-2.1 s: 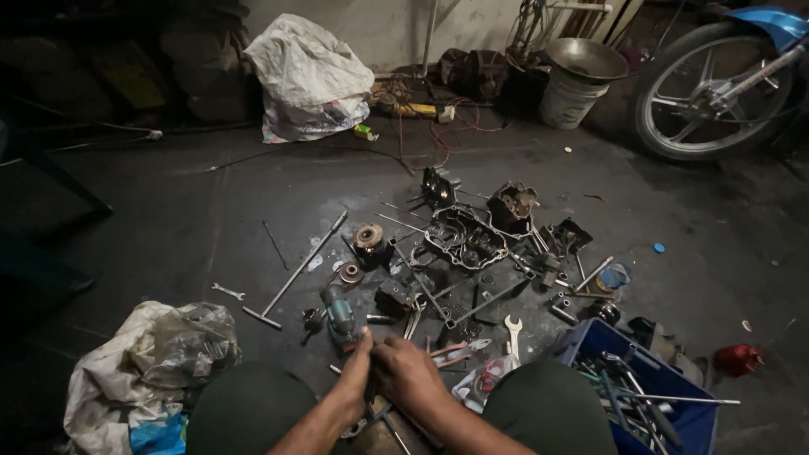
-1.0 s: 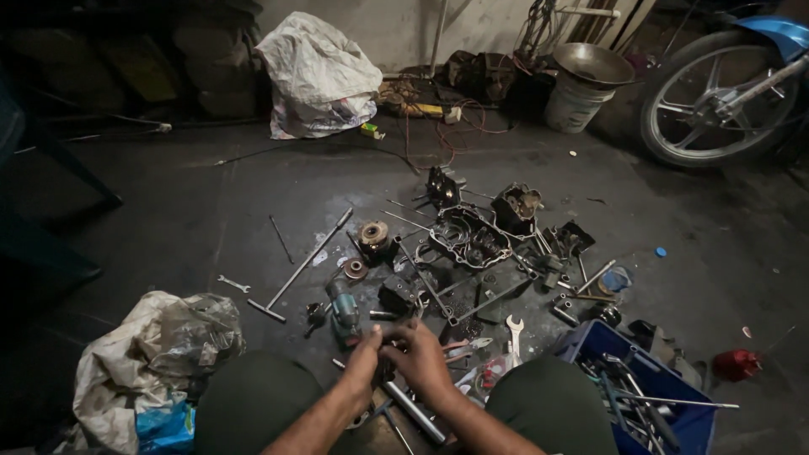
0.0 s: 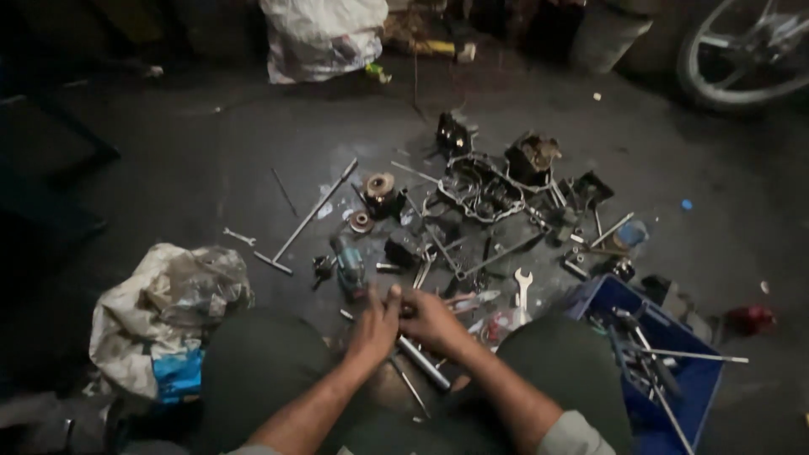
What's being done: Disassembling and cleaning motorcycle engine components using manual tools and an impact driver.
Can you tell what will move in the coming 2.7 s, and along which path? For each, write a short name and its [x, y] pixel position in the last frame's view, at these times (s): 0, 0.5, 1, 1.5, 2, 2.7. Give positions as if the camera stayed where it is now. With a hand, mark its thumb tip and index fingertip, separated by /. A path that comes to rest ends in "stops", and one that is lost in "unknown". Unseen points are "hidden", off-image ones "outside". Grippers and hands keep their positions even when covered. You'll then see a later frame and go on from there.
bunch of long metal bolts: hidden hidden hidden [405, 293] [409, 289] [409, 273]
left hand: [395, 295]/[374, 284] [402, 301]/[362, 267] [388, 284]/[374, 273] [393, 298]/[391, 297] [398, 290]/[398, 292] [369, 269]/[386, 270]
right hand: [391, 323]/[386, 302] [392, 327]/[384, 306] [390, 319]/[386, 310] [411, 296]/[410, 290] [407, 294]/[409, 290] [418, 282]/[415, 270]

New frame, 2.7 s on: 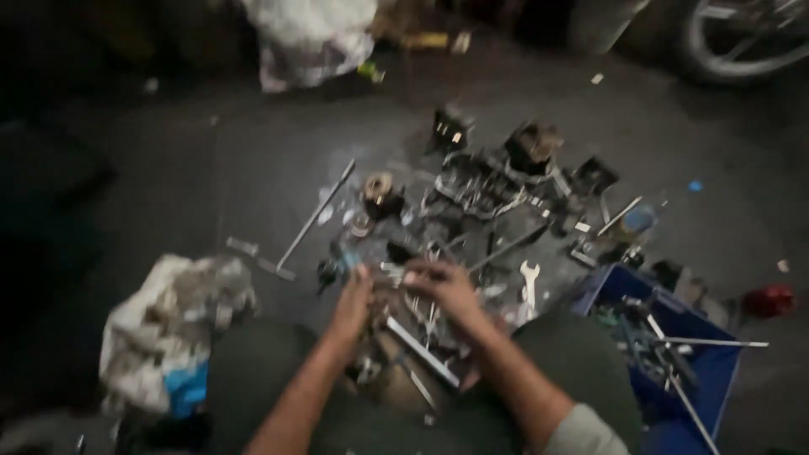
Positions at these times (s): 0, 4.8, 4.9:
bunch of long metal bolts: [402, 270] [429, 250] [425, 251]
right hand: [411, 279]/[408, 266] [440, 255]/[437, 244] [439, 255]/[436, 244]

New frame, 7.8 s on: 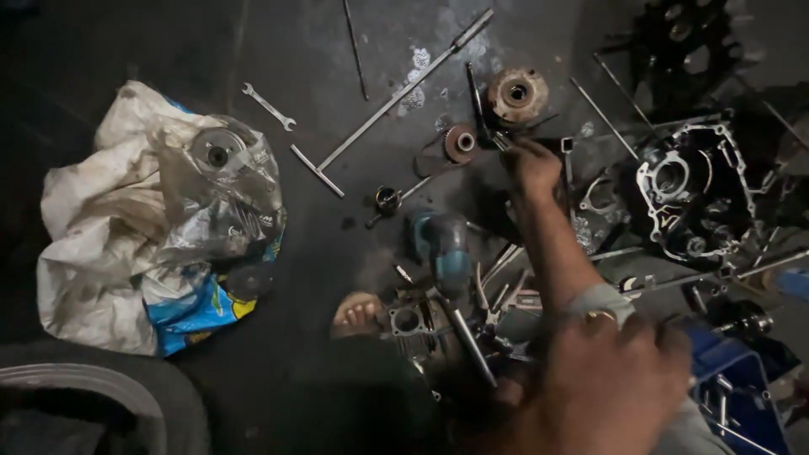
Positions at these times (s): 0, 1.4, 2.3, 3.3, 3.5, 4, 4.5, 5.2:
bunch of long metal bolts: [503, 143] [502, 129] [502, 128] [502, 128] [502, 128] [495, 133] [493, 127] [499, 127]
left hand: [662, 378]/[655, 344] [658, 355]/[612, 348] [645, 358]/[605, 335] [613, 364]/[582, 338] [629, 364]/[590, 324] [633, 356]/[591, 315] stops
right hand: [510, 150]/[514, 139] [505, 140]/[516, 130] [500, 150]/[512, 137] [490, 150]/[493, 153] [496, 151]/[492, 156] [494, 141]/[500, 140] [481, 129]/[492, 133] [490, 122]/[494, 133]

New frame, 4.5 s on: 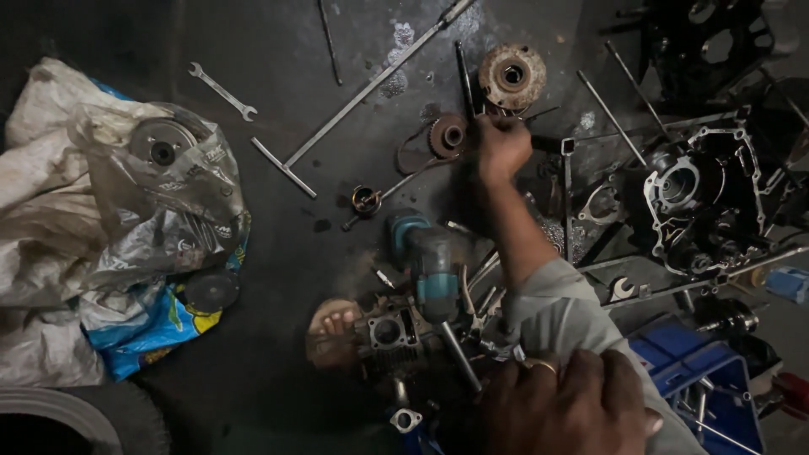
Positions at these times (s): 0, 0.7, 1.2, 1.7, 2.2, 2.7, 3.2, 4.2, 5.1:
left hand: [654, 433]/[604, 370] [652, 423]/[602, 367] [646, 419]/[604, 365] [649, 420]/[589, 380] [644, 415]/[596, 357] [587, 394]/[571, 365] [570, 391]/[532, 362] [523, 411]/[493, 346] [481, 401]/[440, 348]
right hand: [485, 114]/[496, 119] [495, 108]/[498, 120] [495, 119]/[501, 130] [516, 86]/[496, 96] [516, 120]/[496, 126] [526, 226]/[516, 223] [524, 417]/[531, 372] [570, 422]/[585, 370] [563, 408]/[573, 361]

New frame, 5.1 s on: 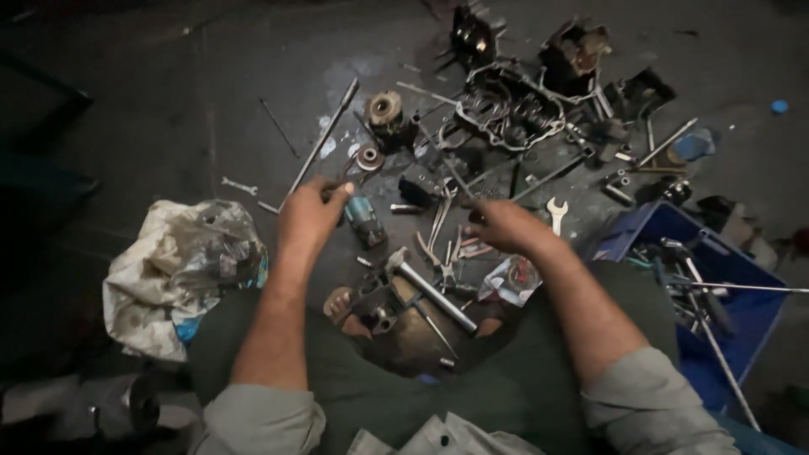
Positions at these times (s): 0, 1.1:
left hand: [350, 187]/[335, 185] [375, 188]/[359, 184]

